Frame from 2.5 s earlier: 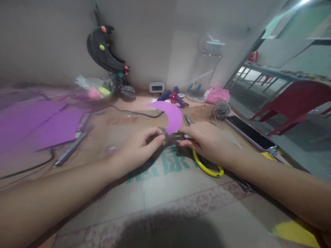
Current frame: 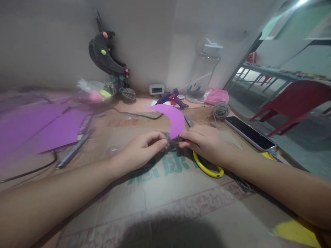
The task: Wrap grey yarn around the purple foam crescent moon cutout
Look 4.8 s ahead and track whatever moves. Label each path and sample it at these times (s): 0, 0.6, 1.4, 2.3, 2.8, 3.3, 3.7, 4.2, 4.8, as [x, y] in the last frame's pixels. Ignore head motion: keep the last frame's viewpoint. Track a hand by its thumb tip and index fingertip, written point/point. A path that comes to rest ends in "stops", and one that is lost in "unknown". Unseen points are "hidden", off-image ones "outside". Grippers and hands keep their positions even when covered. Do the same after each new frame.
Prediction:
purple foam crescent moon: [175, 116] [174, 115] [175, 119] [176, 119] [176, 119] [174, 122] stops
left hand: [168, 141]/[164, 151] [166, 137]/[162, 147] [167, 140]/[163, 151] [168, 140]/[165, 151] [170, 144]/[167, 154] [174, 150]/[169, 160] stops
right hand: [180, 145]/[179, 137] [180, 146]/[180, 137] [181, 144]/[179, 137] [180, 146]/[179, 137] [180, 149]/[179, 139] [182, 155]/[178, 143] [182, 155]/[180, 143] [183, 156]/[180, 144] [184, 159]/[180, 145]

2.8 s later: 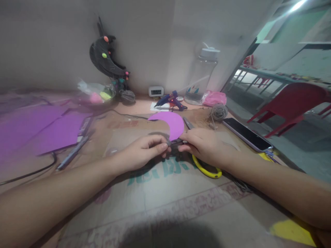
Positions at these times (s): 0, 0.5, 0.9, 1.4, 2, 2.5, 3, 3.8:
left hand: [169, 146]/[166, 155] [173, 151]/[168, 161] [172, 152]/[168, 161] [173, 153]/[168, 162] [173, 152]/[167, 162] [170, 146]/[167, 157] [166, 145]/[162, 156] [165, 146]/[160, 156]
right hand: [179, 150]/[178, 140] [180, 156]/[177, 144] [181, 156]/[178, 144] [182, 157]/[179, 146] [183, 159]/[179, 146] [181, 151]/[179, 141] [180, 149]/[178, 140] [178, 150]/[176, 141]

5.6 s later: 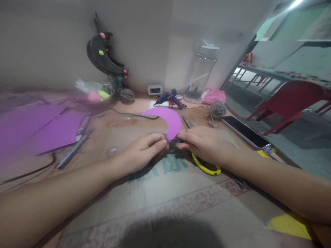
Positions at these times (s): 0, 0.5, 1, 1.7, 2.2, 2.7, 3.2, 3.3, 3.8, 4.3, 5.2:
purple foam crescent moon: [172, 118] [173, 117] [165, 116] [168, 116] [167, 117] [167, 117] [171, 116] stops

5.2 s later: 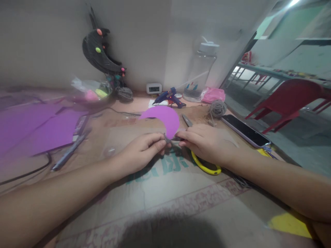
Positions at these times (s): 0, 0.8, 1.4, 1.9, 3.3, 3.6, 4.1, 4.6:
purple foam crescent moon: [169, 115] [169, 117] [169, 118] [171, 118] [166, 120] [167, 123] [167, 119] [164, 119]
right hand: [180, 141]/[177, 137] [178, 146]/[176, 138] [178, 146]/[176, 140] [179, 145]/[176, 139] [178, 145]/[174, 138] [178, 146]/[174, 139] [178, 146]/[174, 138] [177, 149]/[174, 140]

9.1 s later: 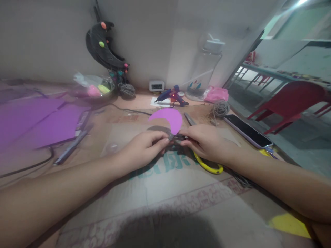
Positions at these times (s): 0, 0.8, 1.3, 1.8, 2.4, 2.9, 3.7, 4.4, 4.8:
purple foam crescent moon: [173, 116] [167, 116] [169, 116] [167, 117] [167, 117] [171, 115] [169, 117] [166, 117] [166, 118]

